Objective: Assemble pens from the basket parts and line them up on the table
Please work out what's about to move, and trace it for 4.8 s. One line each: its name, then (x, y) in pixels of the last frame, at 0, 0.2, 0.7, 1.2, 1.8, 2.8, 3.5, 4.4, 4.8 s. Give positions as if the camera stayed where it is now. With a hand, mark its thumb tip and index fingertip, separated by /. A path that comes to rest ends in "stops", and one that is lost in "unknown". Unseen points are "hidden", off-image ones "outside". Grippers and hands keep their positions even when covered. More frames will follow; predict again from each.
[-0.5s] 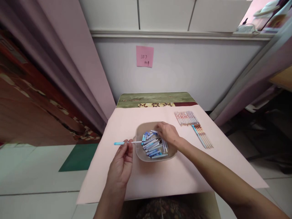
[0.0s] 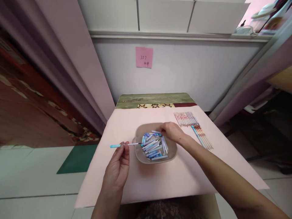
blue pen: (124, 145) (128, 145) (127, 145) (123, 145) (125, 144) (136, 145) (149, 150) stops
light blue pen barrel: hidden hidden hidden hidden hidden (166, 150) (159, 153) stops
left hand: (123, 147)/(121, 143) (128, 148)/(126, 144) (127, 147)/(125, 144) (123, 147)/(120, 143) (125, 146)/(123, 142) (137, 146)/(136, 143) (146, 150)/(145, 147) (151, 150)/(150, 147) (149, 150)/(149, 147)
right hand: (164, 132)/(162, 133) (166, 132)/(165, 133) (165, 138)/(163, 137) (152, 138)/(149, 140) (159, 146)/(157, 147) (170, 153)/(169, 152) (165, 156)/(163, 153) (166, 154)/(164, 159) (165, 155)/(165, 159)

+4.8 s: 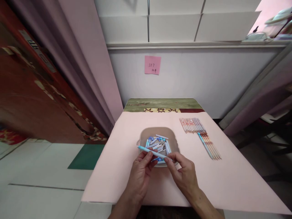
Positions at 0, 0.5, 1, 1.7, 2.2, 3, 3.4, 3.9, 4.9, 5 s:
blue pen: (153, 152) (152, 153) (153, 159) (162, 144) (183, 134) (183, 137) (167, 135) (167, 138) (176, 141) (179, 140)
light blue pen barrel: (162, 156) (161, 157) (161, 163) (165, 152) hidden hidden hidden hidden hidden hidden
small blue pen cap: hidden hidden hidden hidden hidden hidden (158, 127) (159, 129) (169, 130) (172, 131)
left hand: (152, 153)/(152, 150) (151, 153)/(152, 150) (154, 158)/(154, 156) (167, 146)/(165, 148) (152, 135)/(153, 136) (167, 137)/(168, 139) (157, 128)/(158, 128) (159, 128)/(158, 130) (169, 131)/(166, 131) (168, 130)/(165, 130)
right hand: (167, 159)/(167, 163) (166, 160)/(165, 160) (162, 167)/(162, 164) (166, 156)/(166, 158) (185, 140)/(182, 142) (184, 143)/(180, 148) (174, 150)/(171, 150) (173, 152)/(170, 152) (179, 152)/(179, 154) (185, 151)/(183, 152)

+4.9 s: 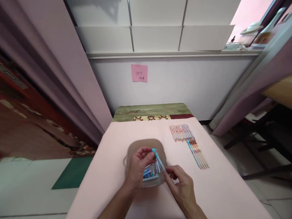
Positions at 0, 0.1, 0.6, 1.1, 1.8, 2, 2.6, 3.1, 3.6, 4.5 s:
blue pen: (161, 163) (165, 159) (192, 151) (191, 151) (190, 149) (190, 150) (190, 151) (190, 156) stops
small blue pen cap: (154, 150) (160, 147) hidden hidden hidden hidden hidden hidden hidden hidden
left hand: (154, 152)/(152, 150) (153, 152)/(151, 149) (129, 160)/(128, 157) (131, 162)/(130, 160) (132, 164)/(132, 162) (131, 164)/(132, 162) (122, 164)/(119, 160) (129, 166)/(128, 159) (116, 164)/(114, 158) (130, 165)/(134, 164)
right hand: (166, 172)/(166, 173) (172, 170)/(171, 170) (196, 158)/(196, 160) (194, 157)/(195, 160) (194, 155)/(194, 157) (193, 156)/(195, 158) (187, 155)/(189, 155) (165, 161)/(165, 160) (148, 164)/(146, 162) (150, 167)/(149, 168)

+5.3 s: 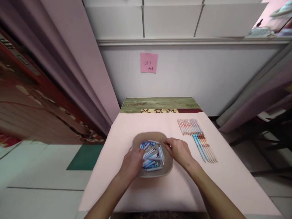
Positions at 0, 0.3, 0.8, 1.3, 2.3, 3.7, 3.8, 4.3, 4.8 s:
white ink refill: hidden hidden hidden (156, 138) (155, 161) (175, 144) (175, 143) (173, 145) (172, 146)
right hand: (167, 144)/(166, 145) (164, 146)/(163, 147) (151, 149)/(150, 150) (157, 142)/(154, 141) (165, 161)/(163, 162) (182, 153)/(179, 152) (181, 153)/(179, 151) (180, 153)/(177, 152) (178, 154)/(176, 153)

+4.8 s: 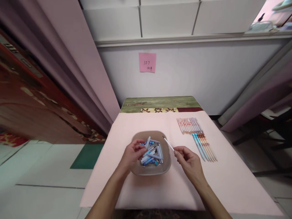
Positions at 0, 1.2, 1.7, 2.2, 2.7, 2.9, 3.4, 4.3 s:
white ink refill: (169, 144) (156, 156) (158, 156) (160, 160) (154, 155) (157, 164) (156, 173) (157, 186)
pale blue pen grip section: (147, 142) (141, 146) (144, 147) (148, 150) (153, 165) (153, 172) (151, 165) (153, 170)
left hand: (147, 150)/(146, 146) (144, 148)/(142, 146) (146, 150)/(145, 147) (152, 154)/(152, 151) (153, 159)/(155, 154) (154, 163)/(156, 156) (147, 155)/(148, 154) (147, 161)/(146, 150)
right hand: (175, 152)/(173, 152) (165, 163)/(162, 162) (167, 162)/(164, 162) (165, 164)/(165, 164) (163, 172)/(161, 158) (162, 165)/(155, 158) (155, 177)/(151, 170) (157, 182)/(156, 179)

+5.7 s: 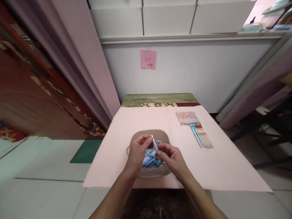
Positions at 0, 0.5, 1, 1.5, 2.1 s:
white ink refill: (158, 154) (171, 144) (169, 147) (167, 152) (165, 153)
pale blue pen grip section: (155, 144) (174, 132) (172, 134) (169, 138) (167, 139)
left hand: (153, 137)/(153, 138) (153, 148)/(154, 148) (153, 151)/(157, 151) (152, 147)/(149, 140) (144, 150)/(147, 143)
right hand: (156, 152)/(154, 149) (173, 140)/(171, 139) (170, 143)/(169, 140) (167, 146)/(166, 143) (166, 148)/(164, 145)

